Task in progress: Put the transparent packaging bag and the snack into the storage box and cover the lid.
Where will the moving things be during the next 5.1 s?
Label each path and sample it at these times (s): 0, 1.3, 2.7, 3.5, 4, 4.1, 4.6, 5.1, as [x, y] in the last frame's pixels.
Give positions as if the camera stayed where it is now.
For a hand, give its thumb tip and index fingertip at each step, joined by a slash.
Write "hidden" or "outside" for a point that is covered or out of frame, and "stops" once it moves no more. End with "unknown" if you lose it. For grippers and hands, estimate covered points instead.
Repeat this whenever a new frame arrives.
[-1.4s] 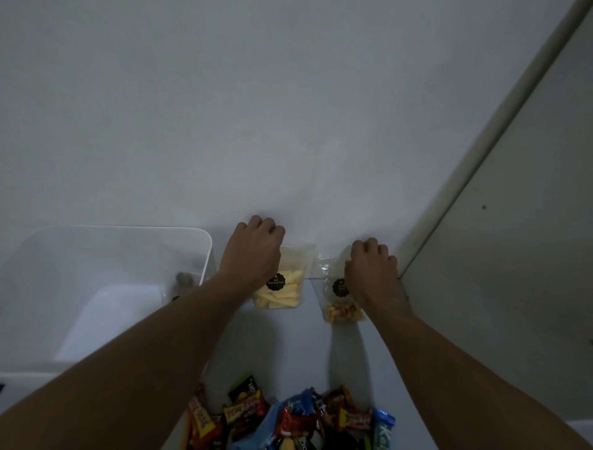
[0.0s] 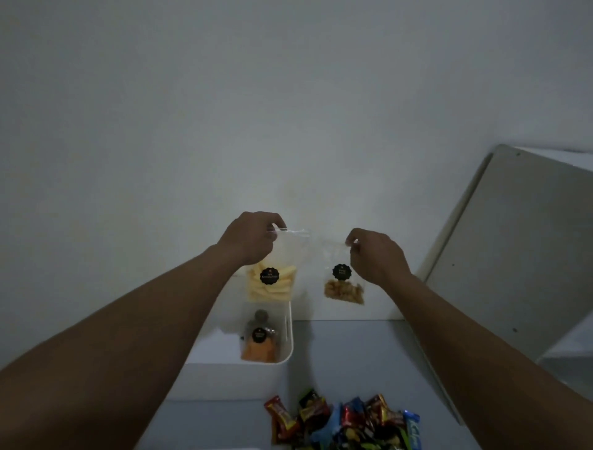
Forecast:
transparent bag of yellow snack sticks: [274, 269] [193, 299] [258, 343] stops
transparent bag of brown snacks: [343, 274] [248, 337] [266, 305] hidden hidden hidden hidden hidden
left hand: [271, 232]/[284, 231] [183, 272]/[197, 268] [252, 313]/[257, 314] [269, 314]/[265, 301] [326, 413]/[311, 391] [336, 446]/[318, 422] outside outside
right hand: [359, 245]/[348, 241] [253, 323]/[253, 317] [288, 311]/[289, 286] [304, 321]/[315, 318] [368, 410]/[374, 394] [379, 433]/[384, 419] outside outside

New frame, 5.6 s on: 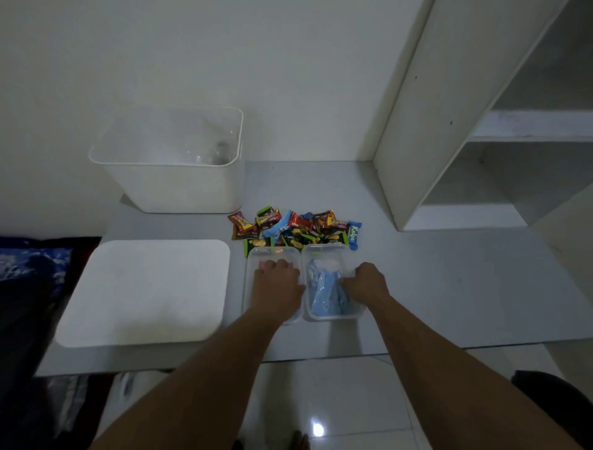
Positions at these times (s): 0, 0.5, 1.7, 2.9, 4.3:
clear container with red and dark blue packets: [274, 284] [274, 284] [286, 300] [156, 114] [173, 186]
clear container with light blue packets: [329, 282] [351, 277] [285, 276] [115, 62] [152, 157]
left hand: [302, 282]/[293, 273] [329, 277]/[319, 273] [265, 266]/[268, 262] [80, 41]/[89, 30] [146, 139]/[148, 145]
right hand: [339, 279]/[356, 277] [370, 280]/[373, 275] [301, 278]/[299, 281] [137, 62]/[163, 36] [164, 138]/[168, 130]

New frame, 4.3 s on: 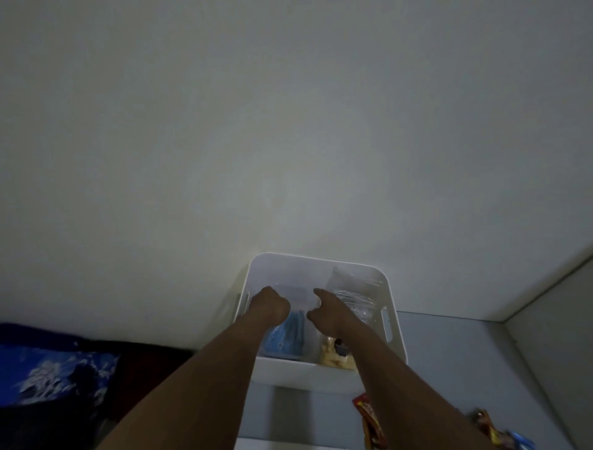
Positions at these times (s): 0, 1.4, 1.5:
clear container with light blue packets: [285, 327] [307, 335] [307, 335]
left hand: [281, 303]/[276, 303] outside/[451, 420] outside/[446, 418]
right hand: [309, 311]/[307, 294] outside/[501, 430] outside/[487, 421]

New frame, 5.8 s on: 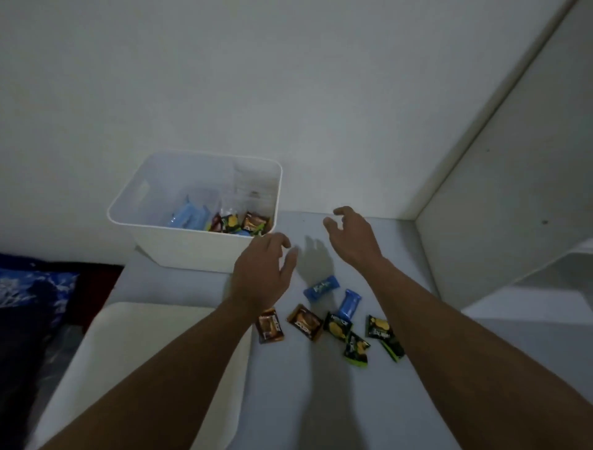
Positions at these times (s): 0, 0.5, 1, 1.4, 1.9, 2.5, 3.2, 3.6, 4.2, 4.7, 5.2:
bunch of black-green and brown Nextar packets: [307, 322] [325, 321] [321, 306] [315, 251] [214, 154] [249, 209] stops
bunch of blue and black snack packets: [350, 306] [362, 305] [347, 300] [339, 239] [258, 174] [229, 208] stops
single black and green snack packet: [357, 350] [357, 350] [357, 350] [357, 350] [357, 350] [357, 350] [333, 339] [316, 237] [238, 227] stops
left hand: [294, 249]/[287, 248] [339, 328]/[328, 291] [328, 308]/[317, 302] [320, 250]/[306, 251] [199, 144]/[191, 146] [283, 216]/[276, 203] [289, 246]/[281, 217] [266, 234]/[260, 220] [205, 237]/[205, 223] [135, 308]/[131, 293] [83, 380]/[69, 368]
right hand: [326, 218]/[335, 212] [340, 328]/[357, 289] [345, 306]/[355, 304] [331, 242]/[348, 250] [241, 173]/[256, 178] [307, 229]/[312, 224] [328, 343]/[323, 311] [316, 236]/[305, 210] [246, 211]/[264, 207] [216, 274]/[231, 253] [215, 387]/[248, 374]

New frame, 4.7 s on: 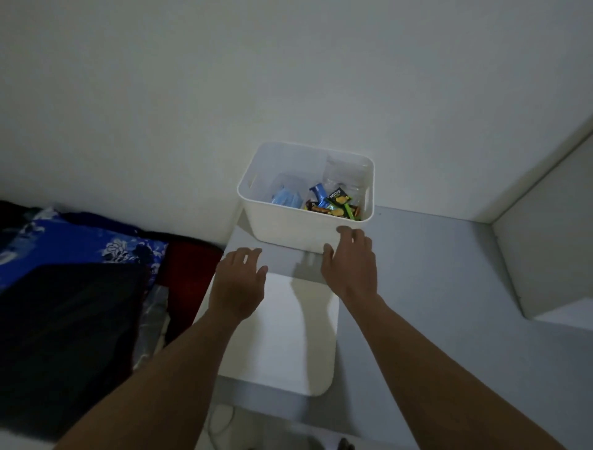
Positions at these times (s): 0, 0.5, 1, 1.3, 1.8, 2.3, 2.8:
white storage box lid: [269, 329] [268, 326] [268, 314] [277, 262] [301, 196] [310, 189] [309, 188]
left hand: [260, 267]/[254, 255] [210, 319]/[197, 309] [195, 310]/[195, 304] [194, 251]/[197, 238] [239, 182]/[234, 173] [263, 168]/[248, 160] [269, 169]/[259, 155]
right hand: [329, 247]/[339, 231] [312, 342]/[336, 337] [325, 335]/[340, 323] [338, 284]/[354, 273] [354, 197]/[362, 197] [355, 187]/[374, 180] [348, 183]/[366, 177]

